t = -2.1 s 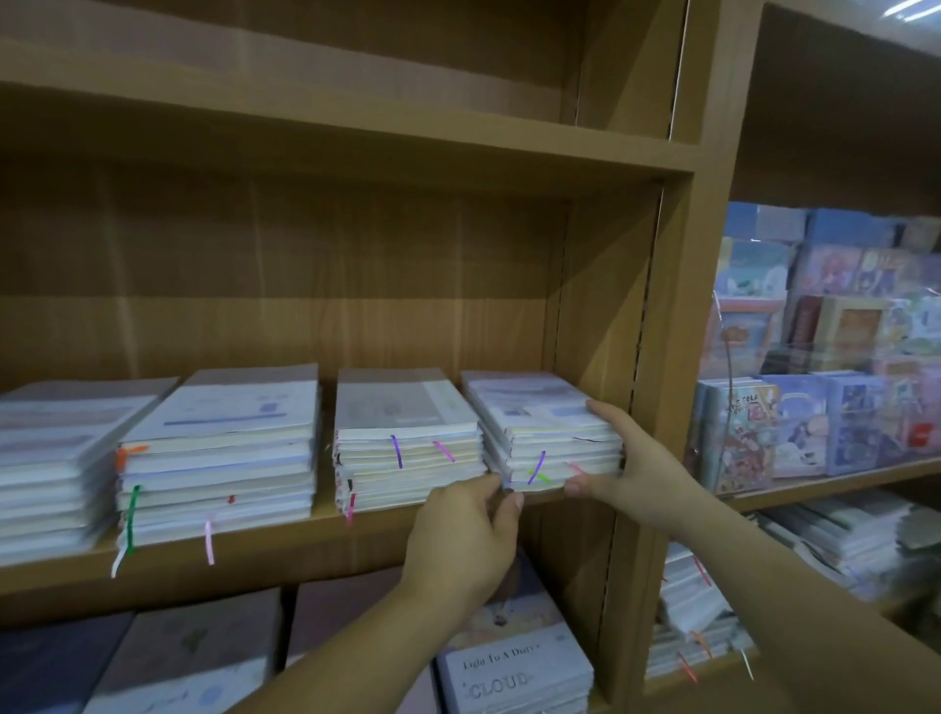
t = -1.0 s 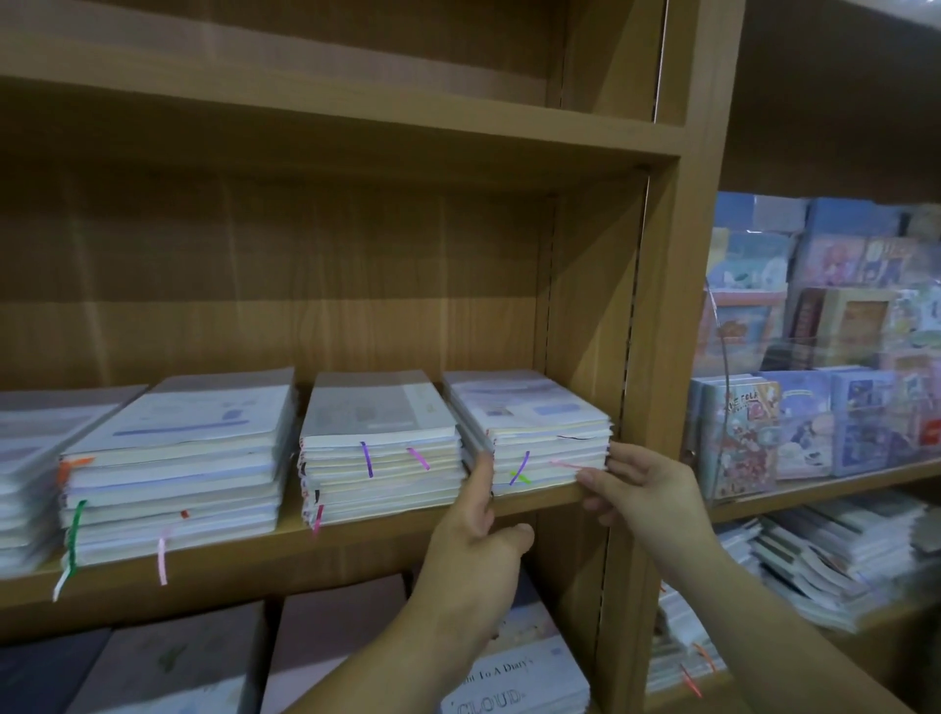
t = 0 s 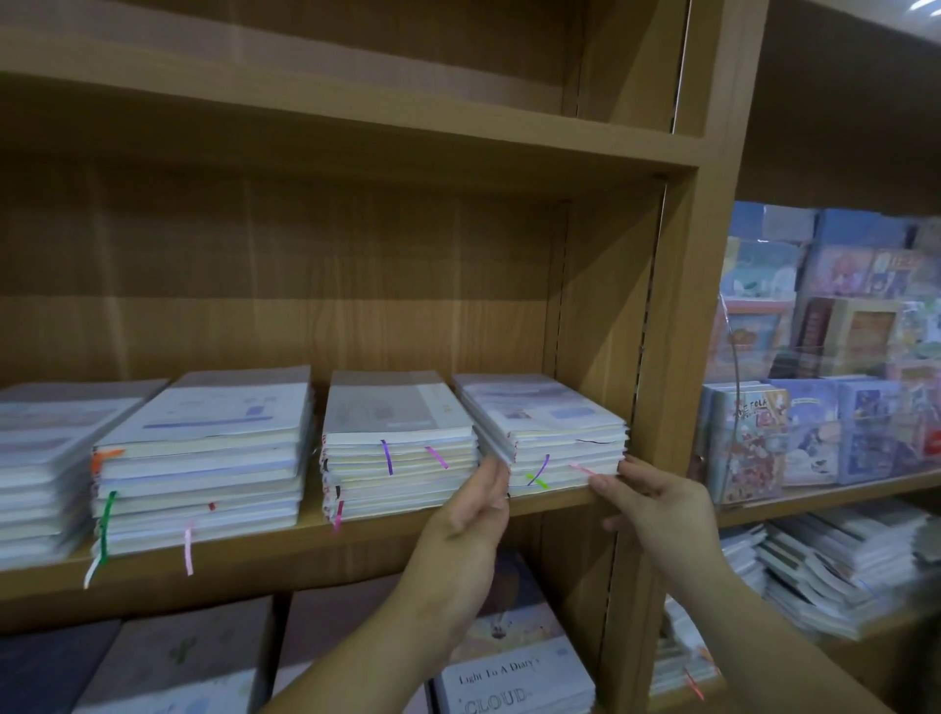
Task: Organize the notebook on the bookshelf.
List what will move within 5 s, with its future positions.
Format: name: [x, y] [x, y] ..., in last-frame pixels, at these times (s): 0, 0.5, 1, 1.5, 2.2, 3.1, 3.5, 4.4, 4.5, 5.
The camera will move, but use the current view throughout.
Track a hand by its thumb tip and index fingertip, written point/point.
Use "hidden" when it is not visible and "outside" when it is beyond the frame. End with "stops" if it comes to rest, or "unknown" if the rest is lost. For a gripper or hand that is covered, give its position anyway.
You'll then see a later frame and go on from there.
stack of grey-cover notebooks: [398, 442] [398, 442] [398, 442] [398, 442] [398, 442] [398, 442] [398, 442] [390, 440] [390, 441] [370, 435]
left hand: [502, 505]/[498, 454] [507, 511]/[506, 438] [525, 524]/[509, 439] [512, 510]/[504, 433] [510, 510]/[504, 437] [519, 535]/[535, 468] [449, 553]/[458, 501] [340, 564]/[323, 462] [340, 566]/[326, 465] [331, 499]/[312, 435]
right hand: [595, 479]/[611, 458] [603, 457]/[617, 426] [602, 459]/[603, 441] [620, 424]/[609, 420] [623, 419]/[612, 425] [597, 483]/[620, 449] [631, 469]/[636, 460] [478, 496]/[485, 444] [476, 497]/[484, 446] [416, 451]/[453, 405]

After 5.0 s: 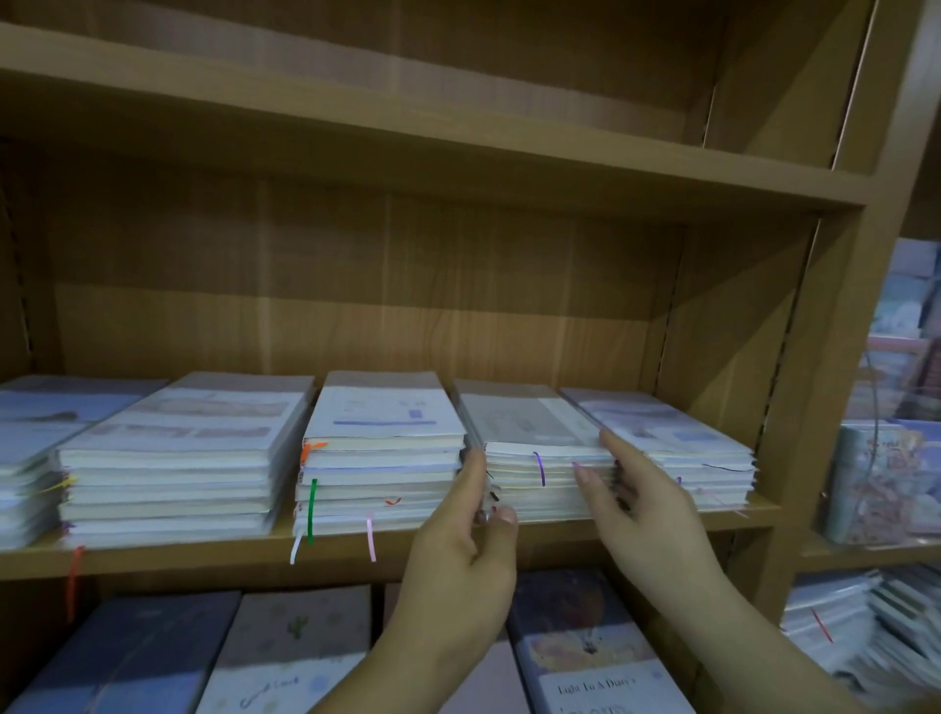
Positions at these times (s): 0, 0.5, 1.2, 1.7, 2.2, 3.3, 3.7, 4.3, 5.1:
stack of white notebooks with beige picture bands: [184, 456] [184, 456] [184, 456] [184, 456] [184, 456] [184, 456] [184, 456] [228, 449] [230, 450]
left hand: [506, 505]/[475, 442] [513, 522]/[480, 436] [352, 559]/[345, 499] [318, 542]/[285, 457] [325, 532]/[303, 438] [326, 541]/[288, 433] [240, 556]/[241, 477] [69, 551]/[51, 457] [102, 561]/[69, 438]
right hand: [577, 466]/[600, 424] [594, 465]/[605, 427] [477, 490]/[474, 440] [389, 500]/[438, 404] [394, 486]/[438, 410] [406, 494]/[438, 416] [365, 458]/[381, 419] [136, 498]/[224, 403] [177, 499]/[265, 418]

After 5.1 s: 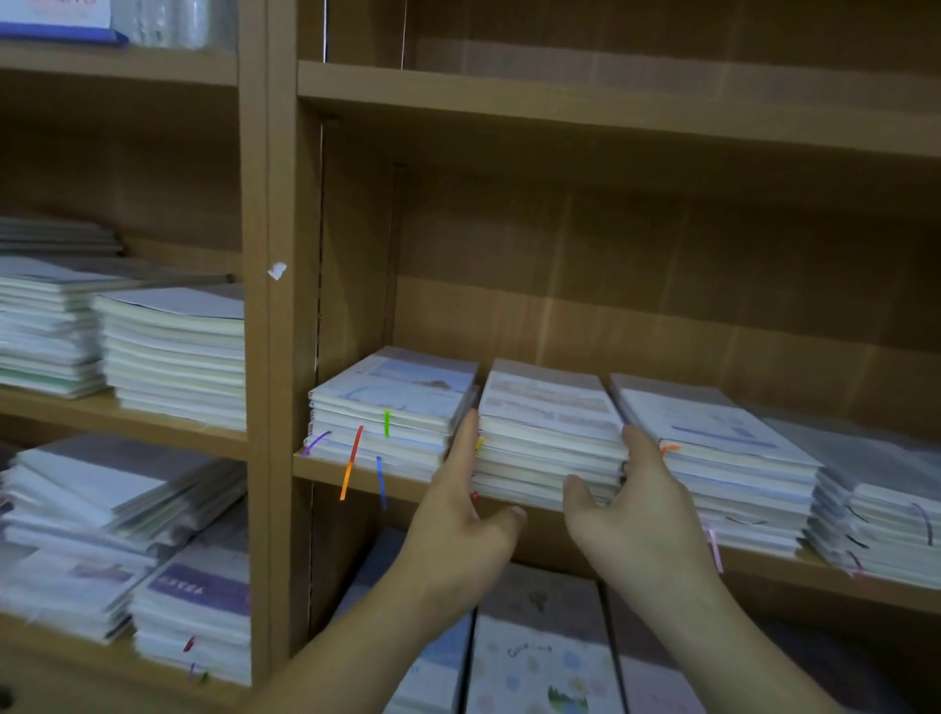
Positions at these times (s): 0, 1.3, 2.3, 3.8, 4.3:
left hand: [513, 511]/[482, 406] [501, 527]/[466, 415] [496, 514]/[468, 409] [337, 473]/[304, 387] [325, 482]/[300, 390]
right hand: [568, 474]/[623, 415] [581, 513]/[619, 439] [595, 475]/[608, 458] [390, 467]/[413, 444] [397, 488]/[401, 450]

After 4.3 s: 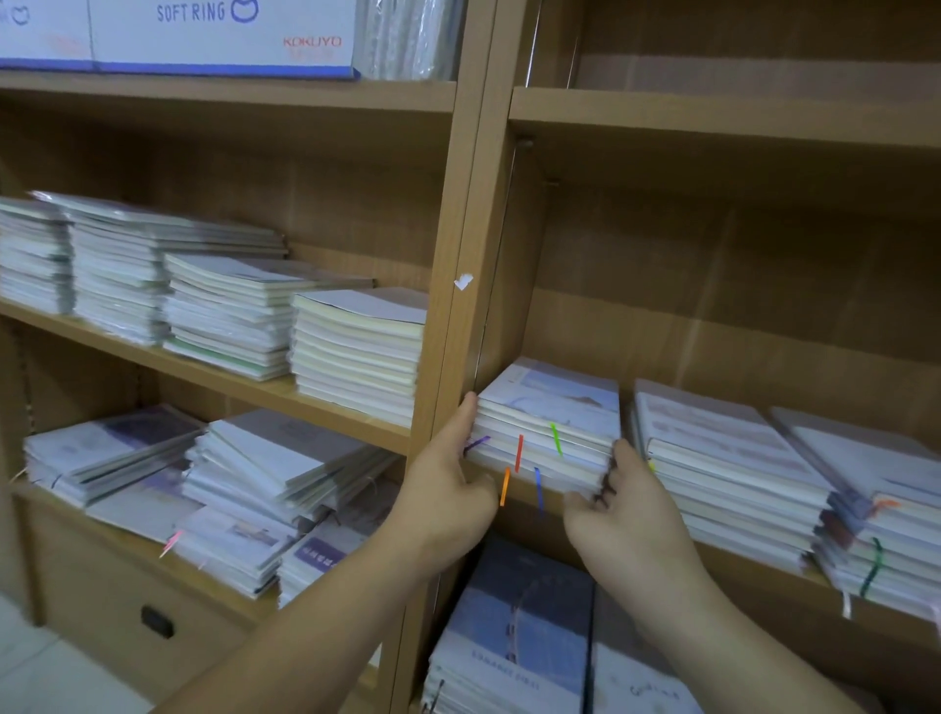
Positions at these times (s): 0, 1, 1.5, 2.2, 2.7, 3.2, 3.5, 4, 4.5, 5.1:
stack of blue Ferris-wheel notebooks: [518, 636] [518, 636] [518, 636] [518, 636] [518, 636] [518, 636] [514, 657] [513, 653] stops
left hand: [485, 486]/[464, 395] [481, 448]/[474, 412] [487, 412]/[486, 387] [481, 438]/[480, 402] outside/[451, 677] outside/[430, 681] outside/[428, 660] outside/[441, 666] outside/[440, 666] [436, 695]/[428, 652]
right hand: [566, 504]/[572, 466] [566, 491]/[585, 460] [566, 459]/[607, 399] [578, 494]/[596, 442] outside/[569, 683] outside outside outside outside outside/[523, 676]

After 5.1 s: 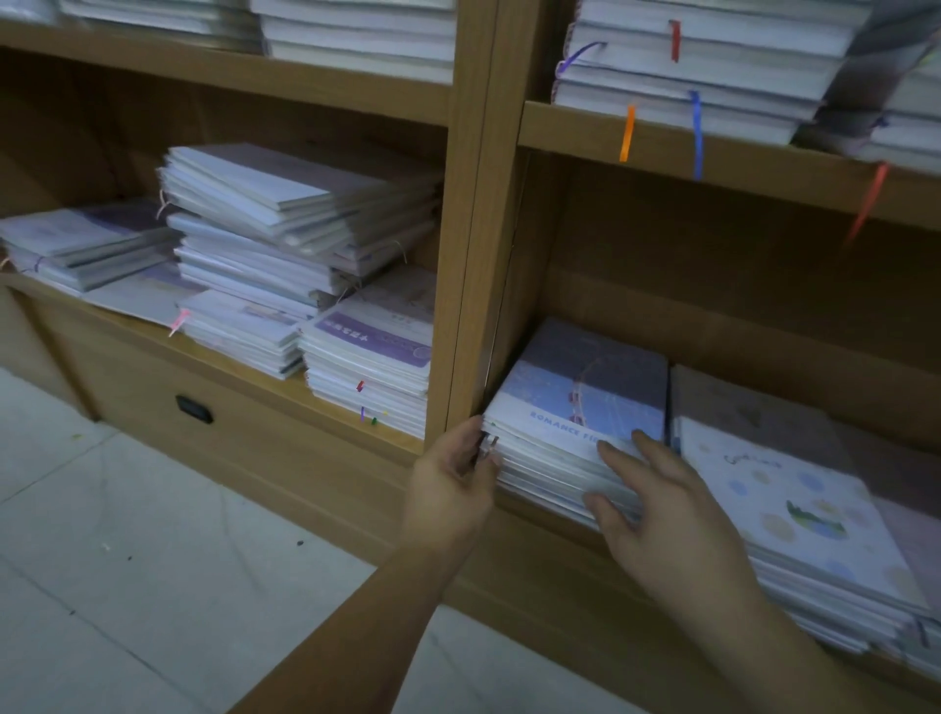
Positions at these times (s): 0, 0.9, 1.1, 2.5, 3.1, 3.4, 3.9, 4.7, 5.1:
left hand: [494, 457]/[482, 417] [493, 441]/[487, 426] [489, 444]/[484, 433] [494, 477]/[482, 431] [484, 496]/[491, 439] [490, 483]/[476, 424] [497, 475]/[483, 413] [475, 499]/[490, 459] [605, 554]/[623, 543]
right hand: [589, 492]/[600, 437] [617, 494]/[615, 459] [619, 496]/[616, 459] [588, 541]/[675, 492] [583, 529]/[657, 490] [585, 515]/[663, 479] [593, 494]/[642, 467] [614, 534]/[633, 503] [731, 609]/[718, 614]

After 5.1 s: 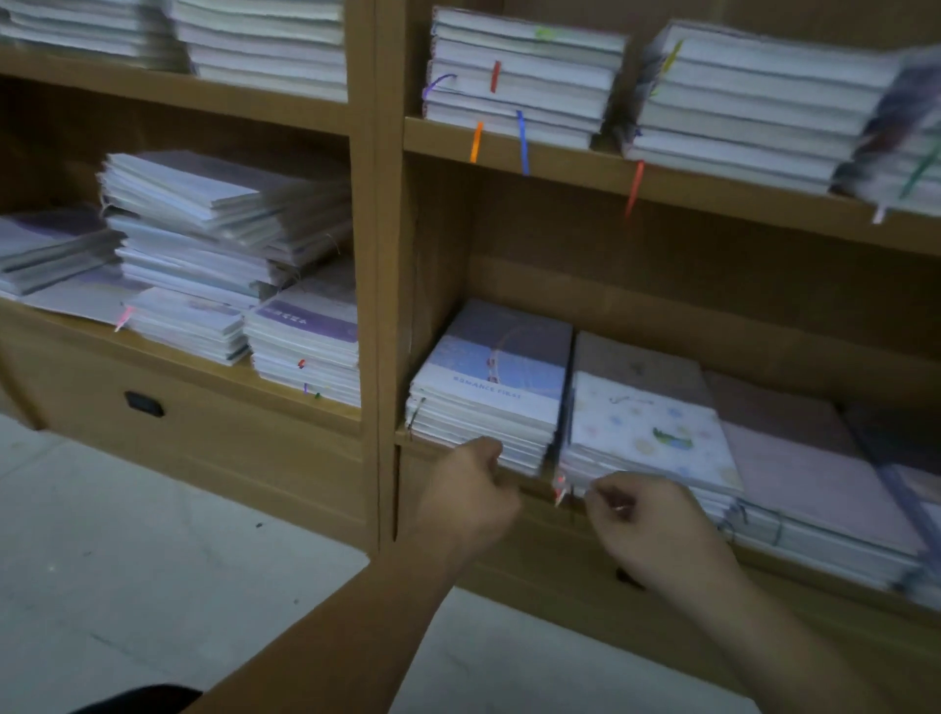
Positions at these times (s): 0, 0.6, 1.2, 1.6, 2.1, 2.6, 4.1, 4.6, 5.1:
left hand: [507, 474]/[521, 465] [585, 486]/[591, 452] [574, 528]/[580, 457] [588, 529]/[563, 447] [595, 459]/[585, 435] [582, 447]/[581, 448] [571, 481]/[559, 492] [567, 479]/[558, 492] [634, 509]/[621, 522]
right hand: [589, 496]/[587, 507] [703, 531]/[750, 481] [671, 540]/[732, 482] [676, 544]/[725, 488] [691, 504]/[727, 468] [712, 492]/[718, 492] [677, 519]/[709, 545] [673, 519]/[706, 551] [733, 525]/[750, 566]

